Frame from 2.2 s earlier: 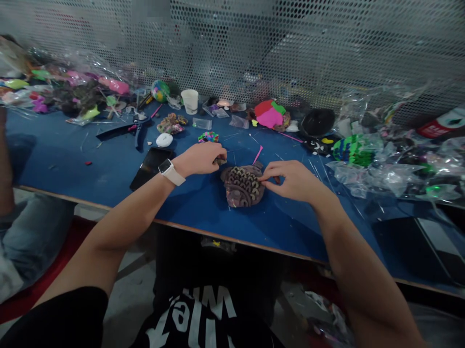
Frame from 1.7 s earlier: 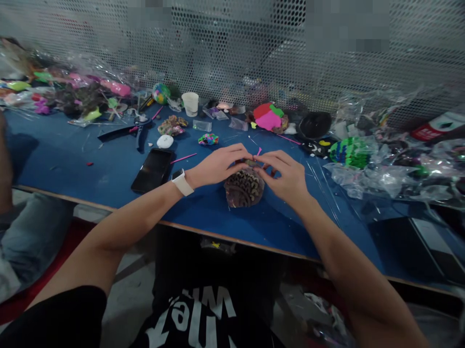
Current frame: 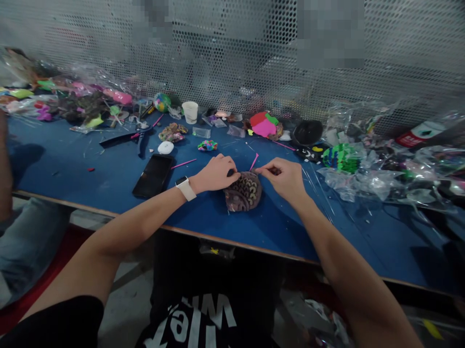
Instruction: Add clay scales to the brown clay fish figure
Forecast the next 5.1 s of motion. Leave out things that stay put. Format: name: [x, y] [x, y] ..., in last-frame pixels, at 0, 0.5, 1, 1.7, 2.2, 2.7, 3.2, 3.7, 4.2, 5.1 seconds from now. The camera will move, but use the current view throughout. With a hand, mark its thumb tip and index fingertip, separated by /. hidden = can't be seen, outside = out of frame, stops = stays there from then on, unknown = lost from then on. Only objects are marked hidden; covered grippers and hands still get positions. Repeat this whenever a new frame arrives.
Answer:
brown clay fish figure: [243, 192] [249, 193] [249, 193] [235, 205] [241, 195] [240, 194] [236, 195] stops
left hand: [239, 173]/[234, 176] [252, 177]/[250, 172] [253, 184]/[252, 174] [242, 195]/[245, 187] [250, 184]/[251, 173] [251, 174]/[249, 174] [245, 177]/[249, 169] [249, 174]/[250, 174] stops
right hand: [257, 167]/[259, 173] [264, 160]/[260, 159] [259, 166]/[256, 166] [248, 182]/[246, 180] [263, 164]/[254, 163] [255, 171]/[251, 171] [251, 173]/[252, 172] [249, 174]/[255, 171] stops

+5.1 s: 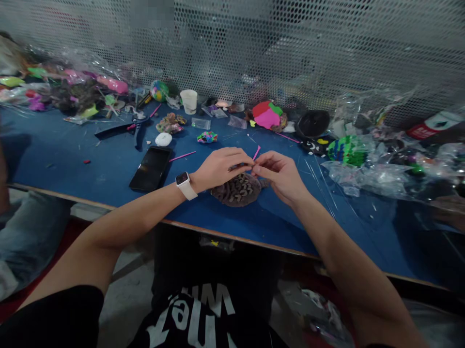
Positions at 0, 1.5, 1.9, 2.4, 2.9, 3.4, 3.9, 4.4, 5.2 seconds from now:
brown clay fish figure: [236, 189] [236, 189] [236, 189] [237, 189] [241, 177] stops
left hand: [251, 167]/[253, 166] [249, 165]/[252, 164] [246, 164]/[250, 163] [240, 175]/[239, 168] [250, 170]/[246, 159] [251, 171]/[247, 160] stops
right hand: [251, 170]/[256, 165] [248, 168]/[251, 167] [248, 166]/[249, 166] [257, 160]/[258, 156] [263, 160]/[260, 159] [260, 162]/[258, 162] stops

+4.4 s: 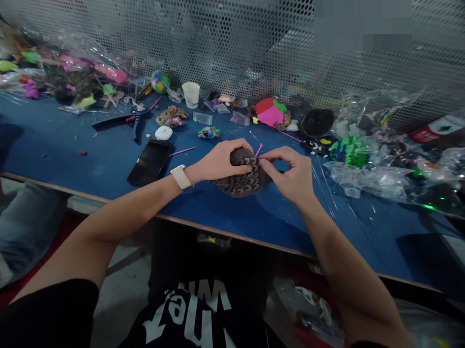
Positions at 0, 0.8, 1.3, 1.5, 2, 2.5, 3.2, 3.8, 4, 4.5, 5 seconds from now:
brown clay fish figure: [242, 174] [242, 176] [244, 176] [244, 176] [241, 177] [242, 187] stops
small olive-brown clay lump: hidden hidden hidden hidden hidden [224, 164] [251, 163] [250, 165] [250, 161] [224, 150] [219, 150]
left hand: [253, 169]/[252, 158] [255, 171]/[252, 158] [256, 171]/[253, 159] [256, 171]/[253, 159] [248, 149]/[247, 151] [221, 164]/[226, 163] [255, 167]/[257, 162] [250, 162]/[247, 166] [253, 164]/[251, 165] [227, 152]/[224, 157] [224, 156]/[227, 159]
right hand: [262, 160]/[259, 161] [263, 161]/[259, 162] [259, 162]/[255, 162] [258, 164]/[255, 163] [256, 165]/[253, 161] [250, 171]/[251, 175] [253, 166]/[249, 161] [254, 164]/[250, 162] [257, 162]/[251, 160] [278, 148]/[275, 148] [258, 159]/[251, 156]

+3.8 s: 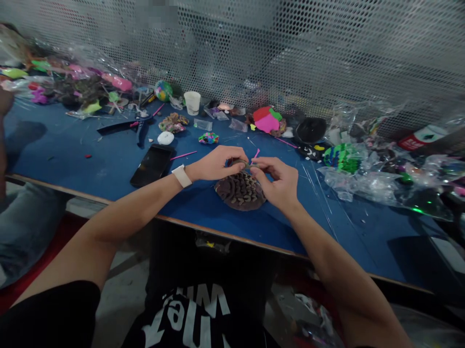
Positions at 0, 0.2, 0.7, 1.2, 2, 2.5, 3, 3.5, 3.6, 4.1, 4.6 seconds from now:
small olive-brown clay lump: [247, 168] [248, 164] [223, 154] [218, 154] [210, 155] stops
left hand: [247, 165]/[244, 169] [250, 168]/[249, 169] [226, 157]/[223, 161] [223, 160]/[225, 163] [250, 173]/[260, 170] [250, 174]/[253, 172] [212, 149]/[216, 151] [211, 154]/[209, 160] [212, 154]/[212, 159] [245, 173]/[243, 171] [249, 176]/[243, 169]
right hand: [251, 168]/[248, 166] [254, 166]/[249, 163] [273, 153]/[271, 153] [255, 163]/[249, 160] [246, 173]/[258, 171] [246, 174]/[253, 180] [276, 148]/[278, 155] [258, 164]/[254, 163] [262, 163]/[255, 161] [256, 162]/[256, 166] [262, 157]/[262, 162]

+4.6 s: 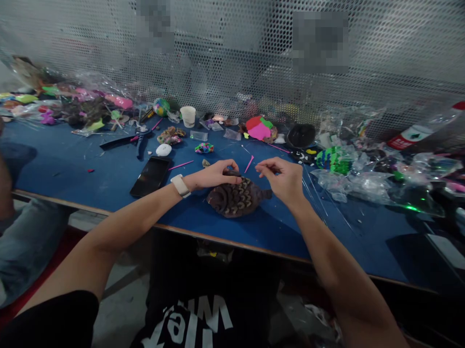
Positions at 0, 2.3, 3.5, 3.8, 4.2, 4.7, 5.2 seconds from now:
brown clay fish figure: [236, 196] [233, 200] [240, 183] [239, 179] [240, 183] stops
left hand: [243, 182]/[237, 176] [204, 157]/[204, 163] [243, 170]/[240, 164] [243, 167]/[241, 164] [247, 171]/[244, 167] stops
right hand: [254, 164]/[255, 169] [249, 165]/[250, 165] [256, 165]/[260, 165] [264, 159]/[259, 154] [256, 164]/[257, 161] [263, 162]/[252, 155] [263, 163]/[254, 167]

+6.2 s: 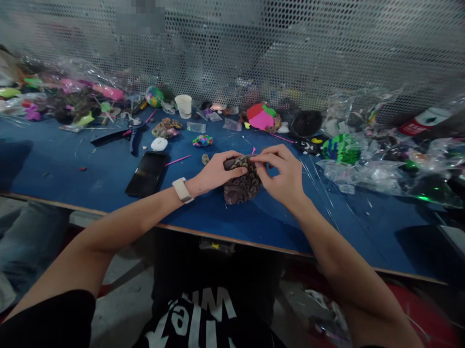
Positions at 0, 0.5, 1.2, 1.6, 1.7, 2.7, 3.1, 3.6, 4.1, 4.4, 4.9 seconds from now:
brown clay fish figure: [242, 181] [242, 180] [242, 181] [242, 181] [242, 181] [231, 198] stops
small olive-brown clay lump: [206, 159] [206, 159] [206, 159] [206, 159] [206, 159] [206, 158] [206, 158] [232, 160] [228, 160] [222, 158] hidden
left hand: [251, 169]/[248, 163] [250, 169]/[249, 164] [250, 170]/[248, 164] [250, 170]/[248, 164] [250, 170]/[248, 163] [240, 175]/[240, 169] [202, 162]/[208, 161] [233, 162]/[236, 159] [234, 164]/[236, 167] [225, 160]/[228, 161] [220, 161]/[220, 160]
right hand: [259, 161]/[249, 162] [256, 164]/[250, 163] [255, 163]/[248, 161] [256, 162]/[247, 162] [256, 162]/[247, 163] [242, 187]/[244, 184] [244, 176]/[248, 181] [235, 164]/[232, 158] [246, 158]/[245, 161] [282, 136]/[282, 134] [245, 155]/[242, 154]

